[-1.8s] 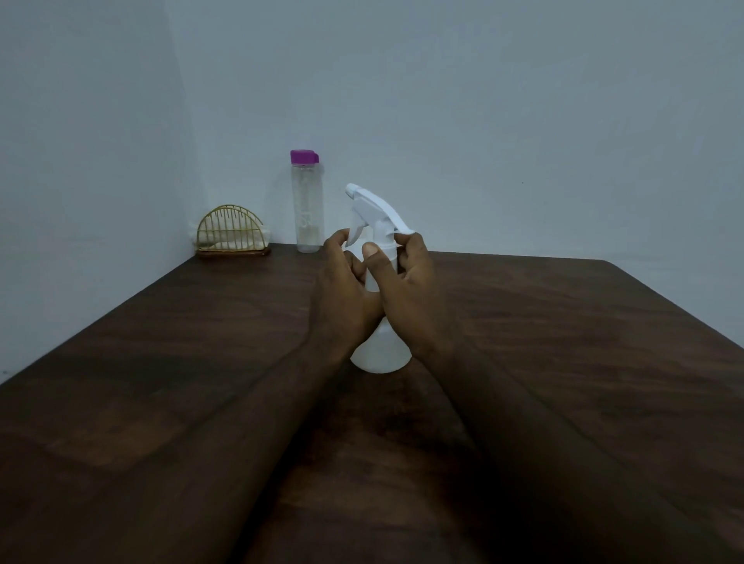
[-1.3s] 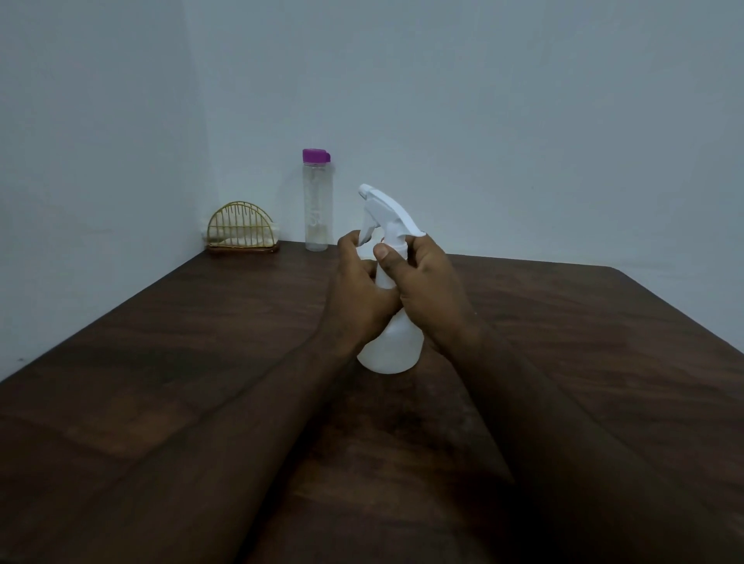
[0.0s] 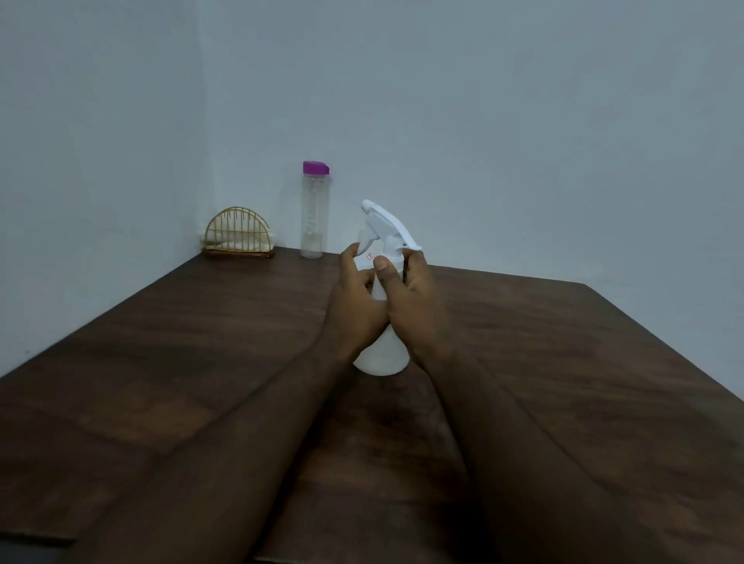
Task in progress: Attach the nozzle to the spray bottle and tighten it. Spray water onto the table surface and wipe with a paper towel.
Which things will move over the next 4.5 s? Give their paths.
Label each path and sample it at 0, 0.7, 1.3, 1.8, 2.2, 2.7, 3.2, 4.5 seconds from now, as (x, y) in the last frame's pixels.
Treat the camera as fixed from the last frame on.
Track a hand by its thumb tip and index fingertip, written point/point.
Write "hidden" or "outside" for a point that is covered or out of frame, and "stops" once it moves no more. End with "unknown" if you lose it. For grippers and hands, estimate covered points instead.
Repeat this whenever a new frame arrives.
white trigger spray bottle: (381, 326) (395, 316) (403, 319) (395, 322) (422, 342) (473, 447) outside outside
left hand: (405, 282)/(362, 241) (426, 346)/(413, 295) (432, 347)/(414, 301) (413, 352)/(396, 316) (455, 405)/(415, 326) (383, 342)/(397, 363) (404, 350)/(389, 367) (492, 351)/(462, 374)
right hand: (380, 257)/(378, 252) (374, 270)/(375, 272) (380, 261)/(383, 275) (387, 263)/(394, 276) (389, 295)/(416, 270) (434, 358)/(452, 369) (458, 439)/(480, 460) (641, 530)/(614, 477)

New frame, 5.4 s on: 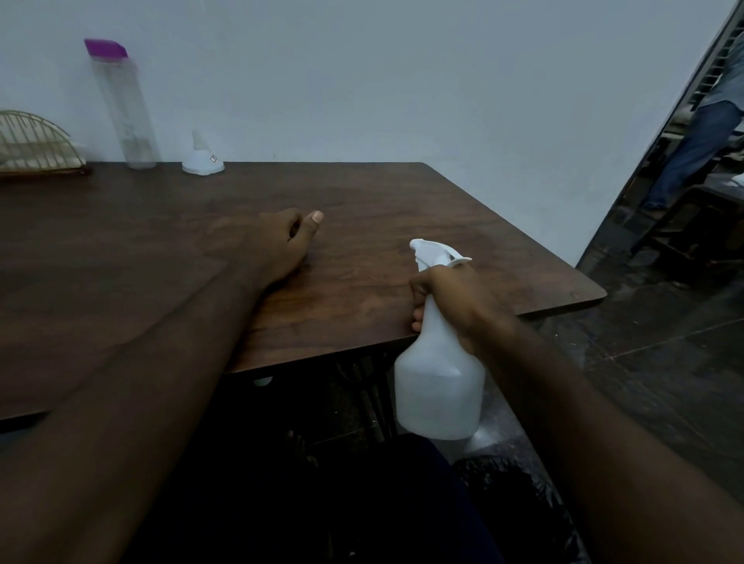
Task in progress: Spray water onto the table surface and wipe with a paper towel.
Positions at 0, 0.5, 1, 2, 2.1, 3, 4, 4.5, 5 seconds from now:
white trigger spray bottle: (438, 356) (440, 384) (454, 408) (442, 407) (430, 399) (448, 431) (355, 228) (338, 219) (320, 209)
left hand: (319, 209)/(300, 238) (316, 209)/(297, 239) (319, 213)/(297, 240) (325, 209)/(306, 240) (322, 207)/(305, 237) (310, 199)/(303, 232) (291, 182)/(312, 224) unknown
right hand: (417, 300)/(400, 252) (416, 309)/(411, 307) (429, 322)/(435, 309) (382, 289)/(399, 302) (384, 285)/(393, 284) (399, 295)/(420, 315) (320, 105)/(331, 140) unknown

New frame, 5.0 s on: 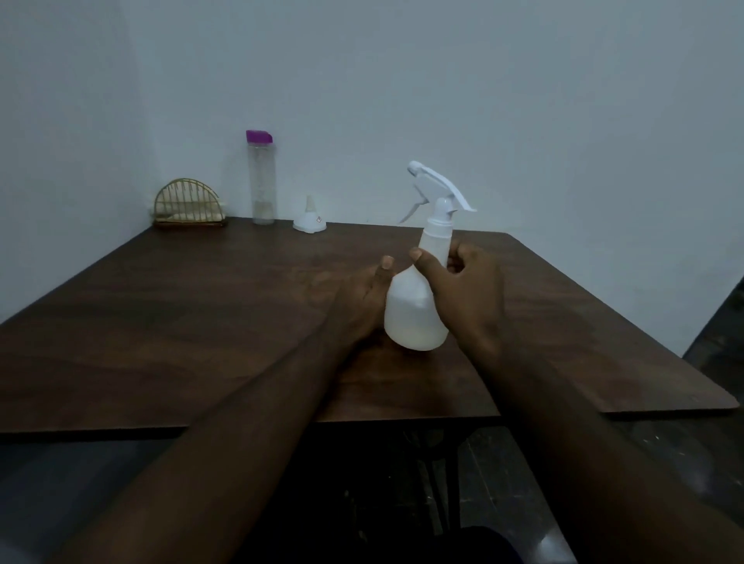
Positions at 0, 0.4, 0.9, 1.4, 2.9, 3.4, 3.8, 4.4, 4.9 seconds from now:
white trigger spray bottle: (423, 279) (319, 252) (310, 237) (339, 230) (162, 230) (146, 226) (140, 229) stops
left hand: (389, 263)/(391, 272) (327, 285)/(298, 248) (311, 255)/(295, 241) (319, 243)/(313, 239) (148, 239)/(124, 228) (128, 248)/(109, 229) (155, 237)/(154, 236) (192, 221)/(197, 227) (206, 218)/(211, 224)
right hand: (416, 247)/(426, 254) (309, 219)/(313, 229) (282, 229)/(310, 217) (314, 226)/(343, 216) (153, 242)/(175, 214) (133, 239)/(157, 210) (151, 222)/(172, 245) (223, 207)/(223, 209) (217, 190)/(214, 190)

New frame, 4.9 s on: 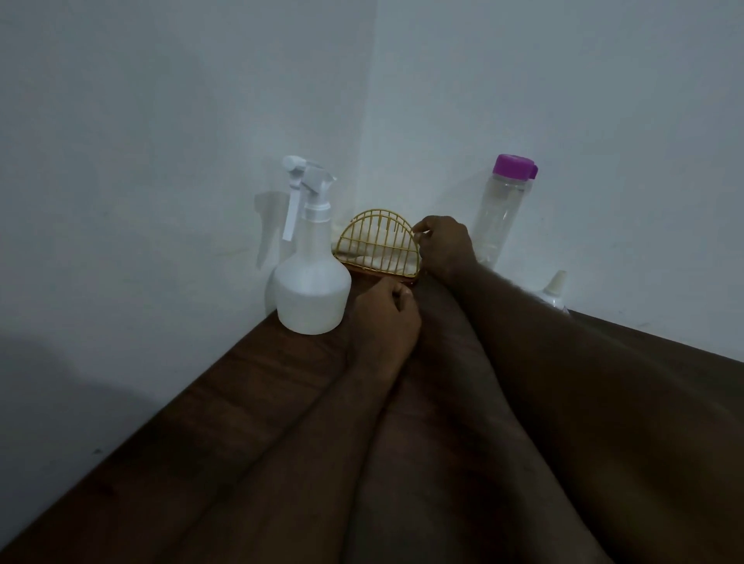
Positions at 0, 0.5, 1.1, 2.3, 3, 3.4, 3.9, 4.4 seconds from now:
white paper towel: (395, 238) (393, 226) (399, 211) outside outside outside hidden hidden
left hand: (404, 288)/(408, 295) (405, 289)/(409, 296) (403, 287)/(407, 291) outside outside outside outside outside
right hand: (420, 233)/(415, 231) (426, 200)/(417, 202) (418, 183)/(414, 179) outside outside outside unknown

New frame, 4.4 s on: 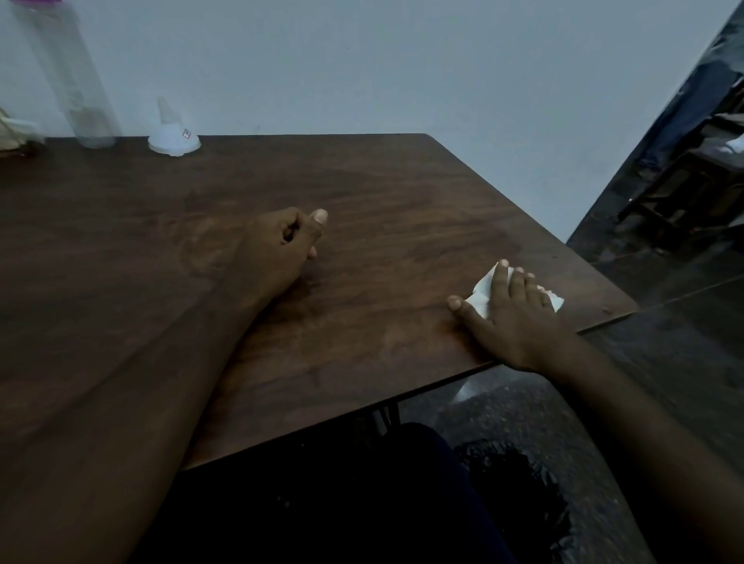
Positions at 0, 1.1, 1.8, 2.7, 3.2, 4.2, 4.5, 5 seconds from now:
white paper towel: (511, 293) (346, 238) (332, 252) (381, 192) (239, 182) (266, 160) (377, 166) (289, 224)
left hand: (319, 204)/(316, 237) (268, 180)/(274, 210) (221, 168)/(249, 198) (209, 153)/(239, 192) (183, 156)/(203, 169) (214, 159)/(232, 169) (225, 160)/(241, 172) (244, 165)/(254, 183)
right hand: (452, 301)/(503, 265) (287, 262)/(326, 224) (296, 279)/(301, 241) (335, 197)/(364, 190) (199, 206)/(201, 187) (226, 166)/(244, 150) (345, 166)/(362, 157) (246, 256)/(243, 222)

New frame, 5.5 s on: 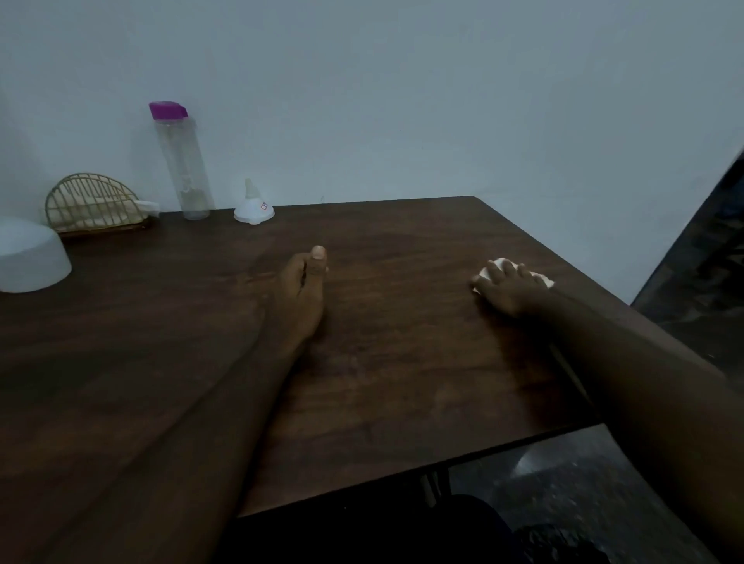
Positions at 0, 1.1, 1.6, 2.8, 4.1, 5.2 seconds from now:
white paper towel: (511, 274) (477, 300) (466, 307) (447, 485) outside outside
left hand: (317, 246)/(331, 268) (309, 242)/(330, 262) (264, 257)/(294, 282) (428, 347)/(437, 372) (600, 542)/(603, 555) outside
right hand: (469, 280)/(484, 267) (449, 319)/(449, 290) (421, 318)/(443, 291) (454, 491)/(425, 481) outside outside

